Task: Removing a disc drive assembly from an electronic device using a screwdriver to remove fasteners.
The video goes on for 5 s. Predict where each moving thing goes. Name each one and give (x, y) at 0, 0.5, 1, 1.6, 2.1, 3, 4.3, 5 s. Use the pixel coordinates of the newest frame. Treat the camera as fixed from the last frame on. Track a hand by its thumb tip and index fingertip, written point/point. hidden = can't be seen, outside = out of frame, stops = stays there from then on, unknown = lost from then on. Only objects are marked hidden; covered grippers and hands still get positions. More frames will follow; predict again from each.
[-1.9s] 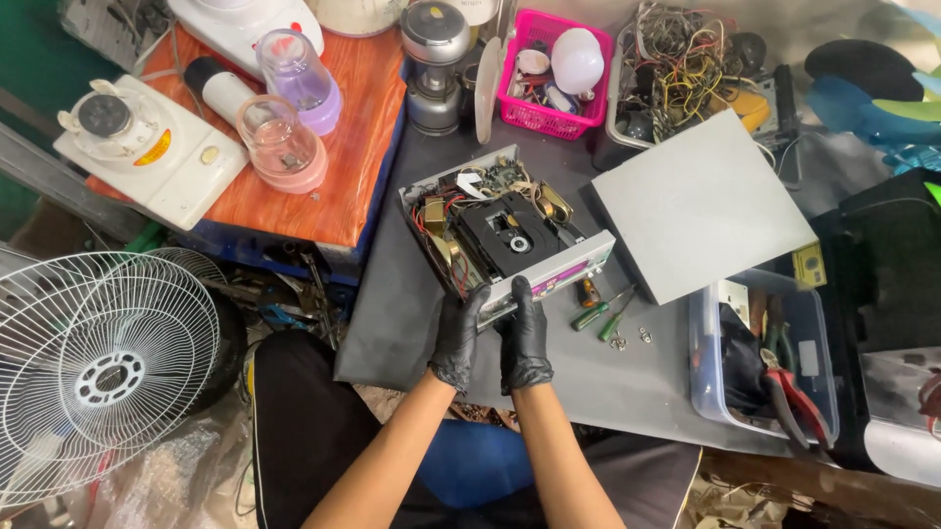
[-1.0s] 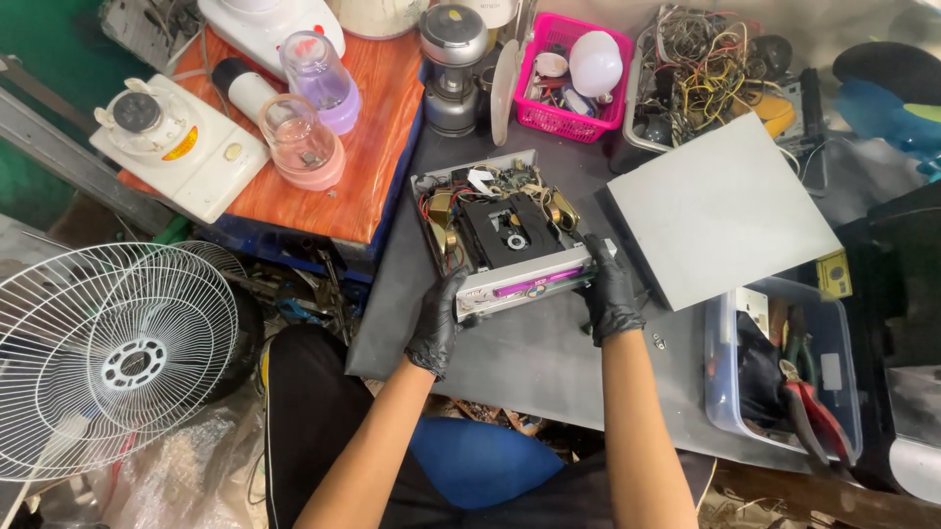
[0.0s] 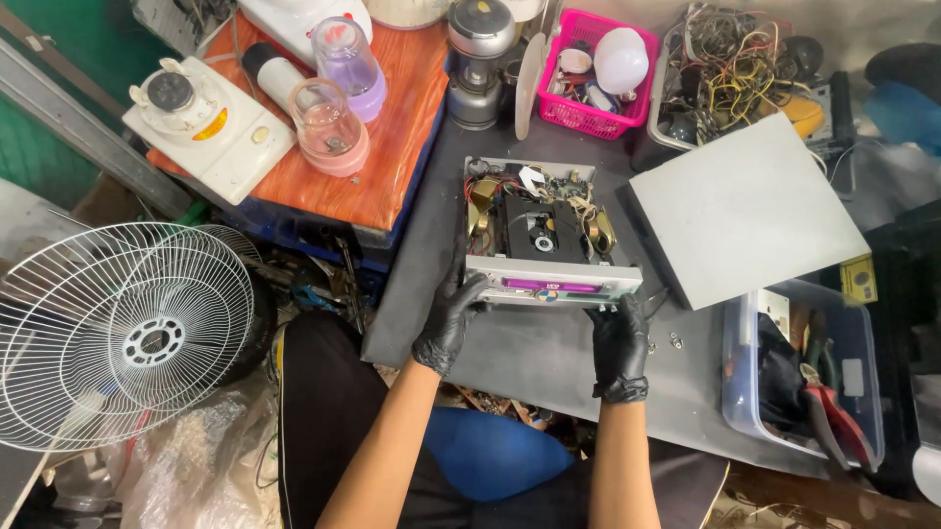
left hand: (487, 276)/(467, 248) (486, 286)/(453, 244) (475, 271)/(447, 238) (477, 276)/(452, 245) (483, 291)/(468, 259) stops
right hand: (627, 289)/(627, 277) (603, 299)/(631, 275) (591, 309)/(626, 278) (605, 304)/(629, 277) (602, 296)/(621, 281) (618, 297)/(626, 289) (605, 301)/(620, 284) (586, 306)/(605, 293)

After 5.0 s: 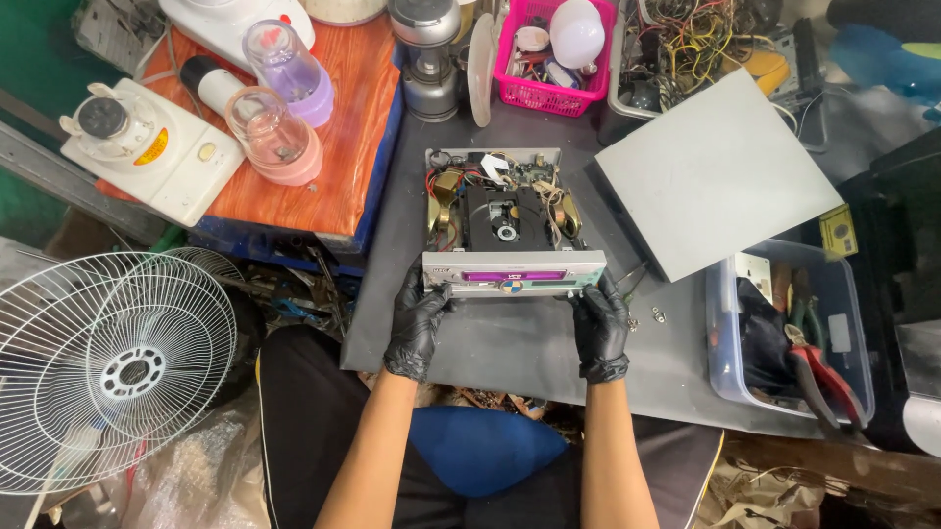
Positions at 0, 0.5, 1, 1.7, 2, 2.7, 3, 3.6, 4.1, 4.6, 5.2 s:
right hand: (560, 287)/(578, 272) (576, 283)/(588, 262) (565, 301)/(604, 275) (571, 293)/(573, 292) (577, 291)/(579, 295) (582, 295)/(580, 300) (581, 293)/(580, 297) (586, 289)/(580, 298) (581, 295)/(582, 300) (600, 294)/(596, 301) (576, 276)/(596, 264)

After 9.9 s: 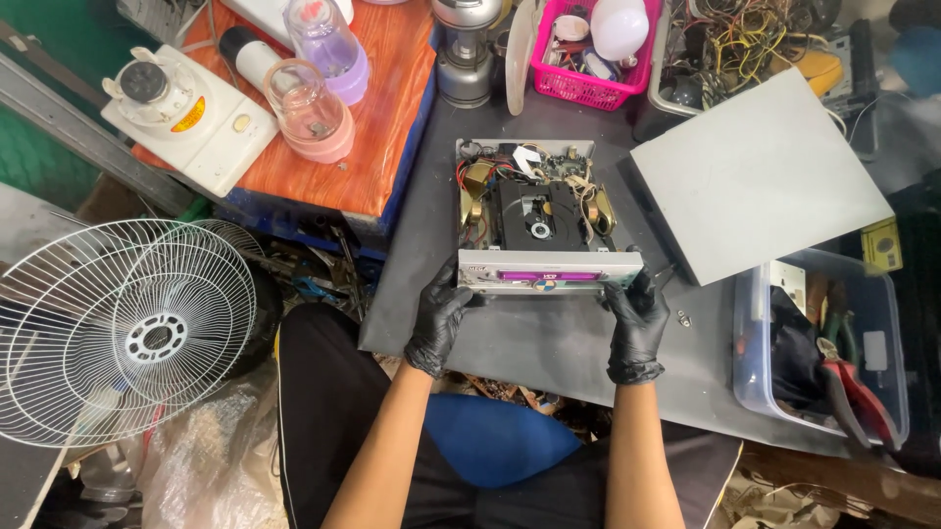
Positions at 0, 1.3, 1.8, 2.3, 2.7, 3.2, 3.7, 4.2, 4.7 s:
open silver disc player: (538, 219) (538, 221) (537, 221) (524, 228) (512, 230) (516, 232) (517, 231) (519, 231) (527, 233)
left hand: (474, 293)/(463, 250) (480, 294)/(465, 253) (479, 289)/(465, 254) (451, 284)/(447, 242) (446, 292)/(447, 263) (437, 284)/(434, 255) (443, 238)/(439, 228) (472, 183)/(455, 187) (469, 190)/(465, 199)
right hand: (602, 277)/(627, 261) (604, 277)/(629, 261) (603, 284)/(627, 271) (573, 299)/(606, 278) (561, 309)/(586, 290) (564, 309)/(589, 294) (562, 311)/(588, 288) (576, 305)/(600, 297) (557, 287)/(602, 301)

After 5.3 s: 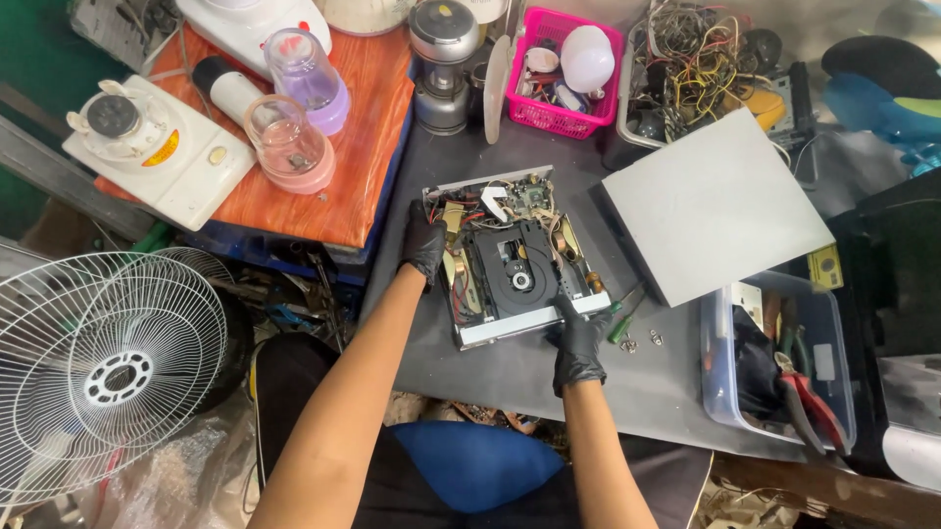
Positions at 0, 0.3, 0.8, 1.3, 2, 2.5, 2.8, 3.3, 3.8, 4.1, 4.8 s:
open silver disc player: (510, 257) (508, 257) (506, 263) (506, 268) (481, 276) (486, 284) (492, 280) (502, 274) stops
left hand: (442, 222)/(420, 200) (448, 210)/(428, 192) (415, 232)/(419, 210) (407, 264)/(405, 254) (381, 284)/(377, 279) (404, 297)/(401, 301) (427, 288)/(410, 278) (449, 306)/(429, 279) (441, 304)/(420, 282) (446, 298)/(425, 287) (427, 282)/(414, 287)
right hand: (549, 294)/(589, 295) (526, 304)/(547, 306) (542, 302)/(567, 301) (559, 283)/(597, 254) (547, 269)/(567, 237) (544, 272)/(560, 241) (553, 267)/(565, 247) (553, 243)/(569, 220) (560, 294)/(576, 256) (566, 318)/(582, 269) (564, 304)/(580, 264)

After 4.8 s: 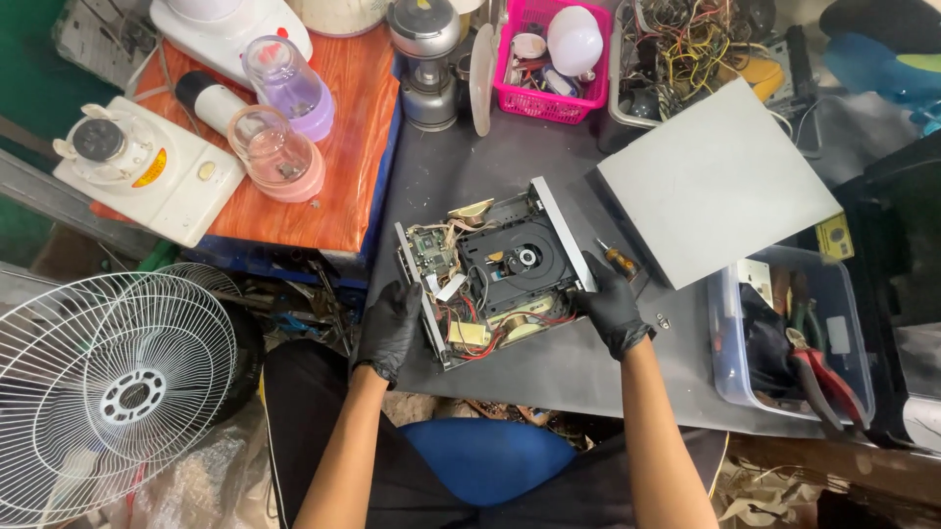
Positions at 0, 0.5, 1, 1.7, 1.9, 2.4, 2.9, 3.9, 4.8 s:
open silver disc player: (494, 273) (493, 270) (491, 270) (503, 280) (504, 282) (498, 285) (501, 283) (511, 292) (515, 287)
left hand: (420, 282)/(409, 288) (403, 221)/(403, 212) (401, 247)/(393, 240) (429, 295)/(421, 279) (432, 297)/(424, 277) (429, 279)/(429, 284) (450, 273)/(435, 263) (455, 275)/(446, 283) (605, 334)/(613, 298)
right hand: (561, 295)/(575, 253) (573, 291)/(588, 279) (574, 264)/(584, 250) (570, 230)/(576, 212) (573, 228)/(579, 211) (553, 285)/(574, 272) (547, 311)/(560, 293) (569, 303)/(576, 292) (622, 291)/(653, 292)

